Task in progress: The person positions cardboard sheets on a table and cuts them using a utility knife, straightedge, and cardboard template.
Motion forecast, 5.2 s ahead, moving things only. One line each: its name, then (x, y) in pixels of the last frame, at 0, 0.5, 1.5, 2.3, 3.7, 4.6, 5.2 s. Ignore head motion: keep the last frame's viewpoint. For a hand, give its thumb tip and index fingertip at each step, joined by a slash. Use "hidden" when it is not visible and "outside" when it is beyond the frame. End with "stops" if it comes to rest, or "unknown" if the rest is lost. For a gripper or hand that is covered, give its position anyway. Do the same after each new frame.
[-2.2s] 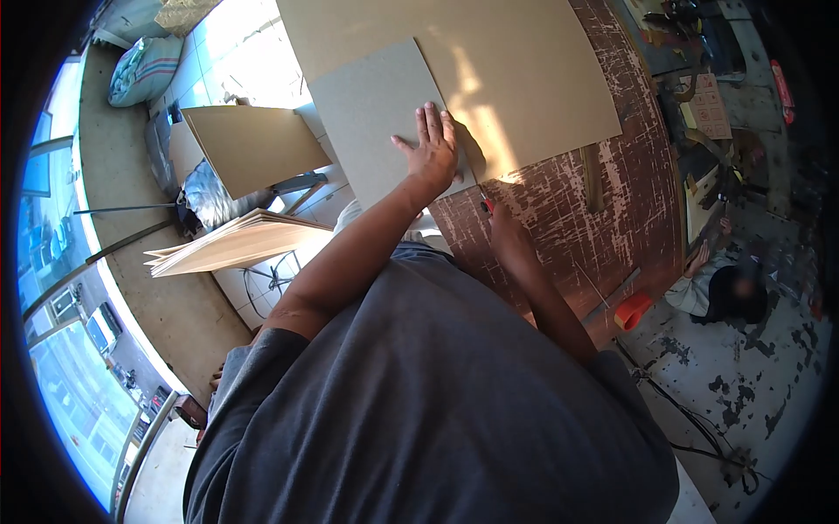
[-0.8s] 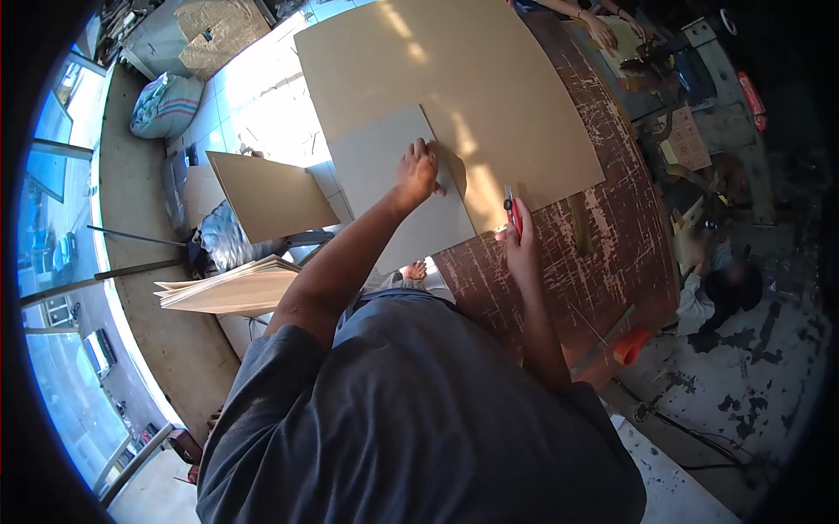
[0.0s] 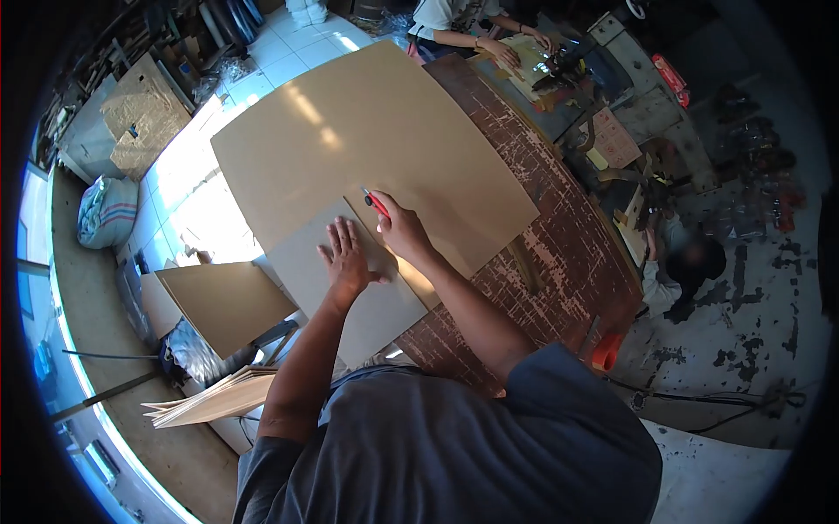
red utility knife: (378, 206) (371, 205) (352, 210) (349, 207) (359, 208) stops
right hand: (381, 216)/(377, 193) (374, 211)/(370, 194) (365, 215)/(356, 202) (361, 213)/(354, 200) (360, 215)/(361, 220) (368, 225)/(362, 213) (366, 214)/(358, 196)

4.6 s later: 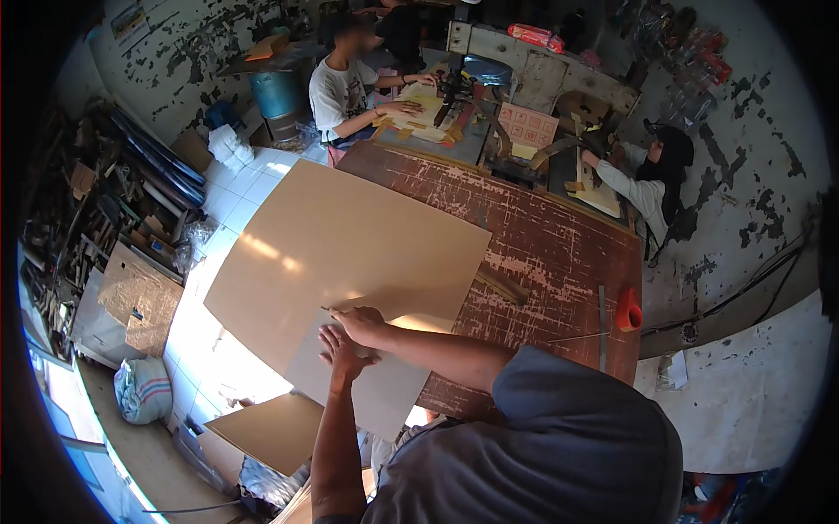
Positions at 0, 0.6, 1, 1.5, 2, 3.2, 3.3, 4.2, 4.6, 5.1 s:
red utility knife: (333, 313) (330, 310) (328, 312) (327, 314) (334, 317) (468, 304) (465, 301) (570, 298) (555, 348) (556, 374)
grey cardboard template: (357, 373) (357, 373) (357, 373) (357, 373) (357, 373) (358, 369) (362, 370) (475, 374) (474, 374) (490, 385)
large brown cardboard sheet: (347, 269) (347, 269) (347, 269) (347, 269) (347, 269) (345, 283) (346, 282) (418, 288) (431, 288) (419, 291)
left hand: (380, 361)/(329, 326) (377, 364)/(326, 328) (375, 363)/(325, 328) (376, 363)/(328, 328) (376, 363)/(326, 328) (313, 390)/(315, 392) (316, 389)/(318, 392) (440, 413)/(444, 418) (403, 387)/(396, 382) (427, 403)/(420, 401)
right hand: (343, 321)/(336, 313) (339, 313)/(327, 302) (336, 314)/(328, 305) (338, 313)/(327, 306) (342, 319)/(329, 308) (458, 311)/(458, 319) (454, 309)/(456, 313) (560, 302)/(560, 303) (550, 353)/(549, 354) (552, 381)/(561, 366)

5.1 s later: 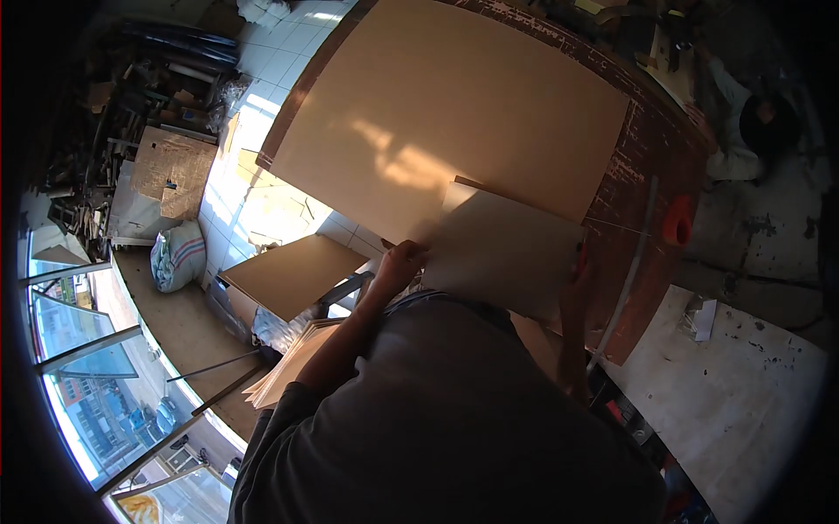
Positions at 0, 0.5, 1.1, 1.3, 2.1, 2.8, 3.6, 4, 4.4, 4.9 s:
red utility knife: (581, 259) (585, 247) (438, 149) (415, 136) (427, 139) (423, 142) stops
grey cardboard template: (503, 249) (481, 228) (333, 159) (323, 160) stops
left hand: (426, 254)/(421, 250) (396, 227)/(398, 226) (244, 163)/(242, 165) (268, 180)/(262, 180) (274, 171)/(266, 169) stops
right hand: (574, 267)/(589, 252) (573, 248)/(590, 241) (428, 160)/(434, 160) (401, 143)/(414, 141) (412, 146)/(425, 141) (410, 147)/(418, 142) (408, 144)/(418, 138) stops

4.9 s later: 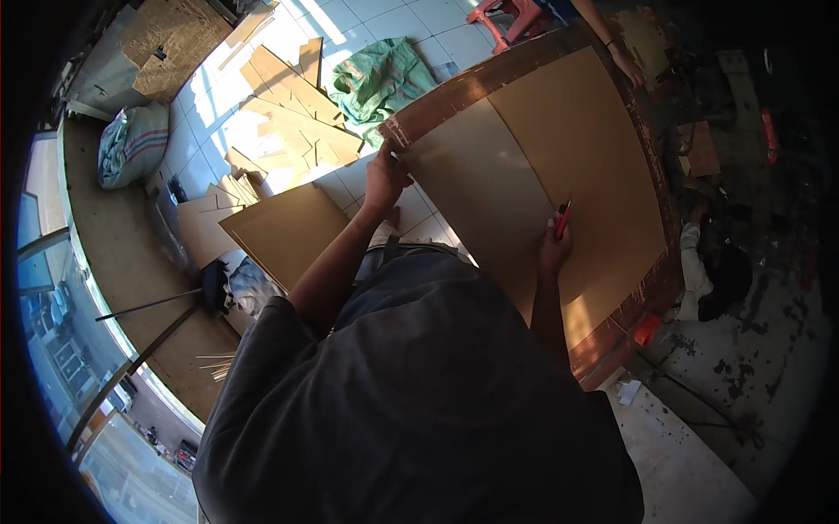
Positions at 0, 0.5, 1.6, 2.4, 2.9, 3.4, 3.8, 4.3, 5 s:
red utility knife: (561, 221) (509, 263) (497, 265) (499, 259) (499, 260) (499, 260) (498, 258) (512, 245) (502, 110)
left hand: (407, 159)/(401, 153) (407, 159)/(403, 153) (412, 159)/(402, 153) (410, 163)/(402, 155) (418, 166)/(399, 153) (419, 168)/(398, 149) (463, 168)/(469, 139) (486, 175)/(485, 122) (482, 177)/(483, 114)
right hand: (552, 220)/(559, 213) (498, 267)/(509, 255) (488, 272)/(499, 256) (486, 264)/(499, 252) (488, 264)/(501, 251) (486, 265)/(500, 252) (490, 265)/(498, 254) (506, 248)/(513, 237) (511, 120)/(503, 100)

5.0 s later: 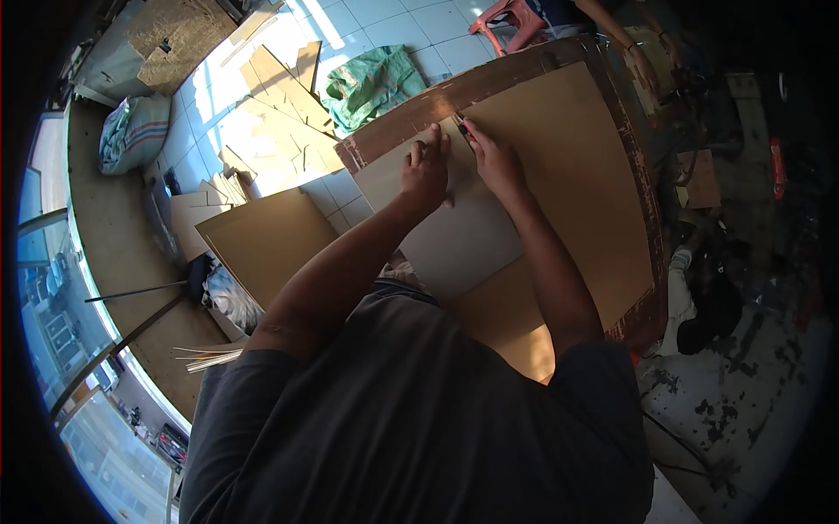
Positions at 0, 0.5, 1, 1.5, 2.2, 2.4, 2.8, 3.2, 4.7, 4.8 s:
red utility knife: (465, 131) (464, 133) (469, 136) (461, 130) (470, 138) (469, 120) (461, 128) (466, 133) (545, 298) (541, 307)
grey cardboard template: (443, 216) (443, 216) (443, 216) (443, 216) (443, 216) (443, 216) (443, 216) (443, 216) (474, 247) (480, 247)
left hand: (442, 202)/(446, 136) (445, 203)/(446, 136) (447, 203)/(444, 135) (446, 197)/(443, 134) (448, 198)/(445, 134) (448, 203)/(444, 136) (446, 206)/(443, 137) (447, 204)/(444, 136) (363, 189)/(356, 194) (371, 192)/(368, 201)
right hand: (475, 143)/(467, 120) (475, 142)/(465, 121) (483, 142)/(473, 122) (473, 137)/(462, 119) (485, 141)/(472, 124) (482, 135)/(472, 115) (474, 129)/(458, 111) (479, 139)/(468, 124) (525, 299)/(528, 294) (525, 304)/(525, 301)

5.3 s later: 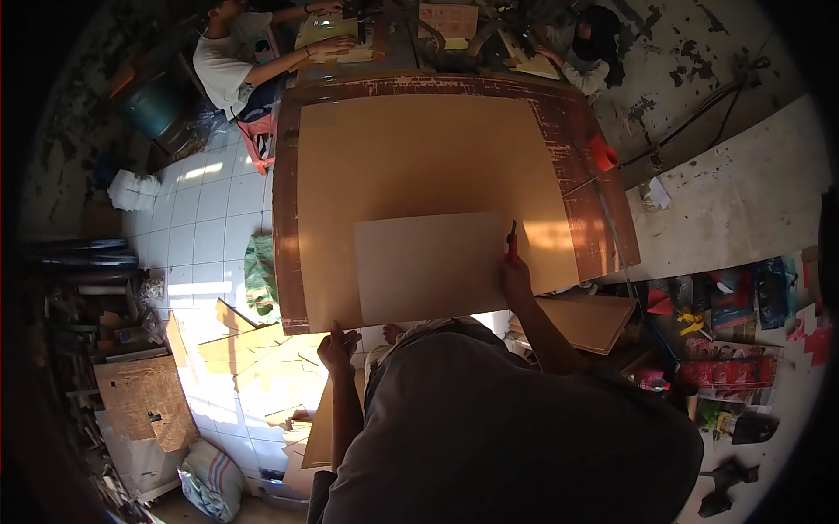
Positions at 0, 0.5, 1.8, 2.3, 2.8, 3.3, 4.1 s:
red utility knife: (511, 244) (533, 207) (550, 214) (563, 202) (532, 159) (524, 155) (535, 173)
grey cardboard template: (431, 267) (457, 194) (416, 149) stops
large brown cardboard sheet: (426, 203) (427, 195) (442, 189) (449, 187) (448, 193) (431, 196) (425, 207)
left hand: (334, 323)/(342, 330) (350, 330)/(355, 329) (471, 307)/(478, 307) (502, 292)/(496, 280) stops
right hand: (501, 258)/(498, 260) (516, 210)/(513, 208) (548, 218)/(543, 224) (559, 204)/(551, 212) (530, 167)/(534, 166) (516, 165)/(525, 154) (532, 188)/(527, 184)

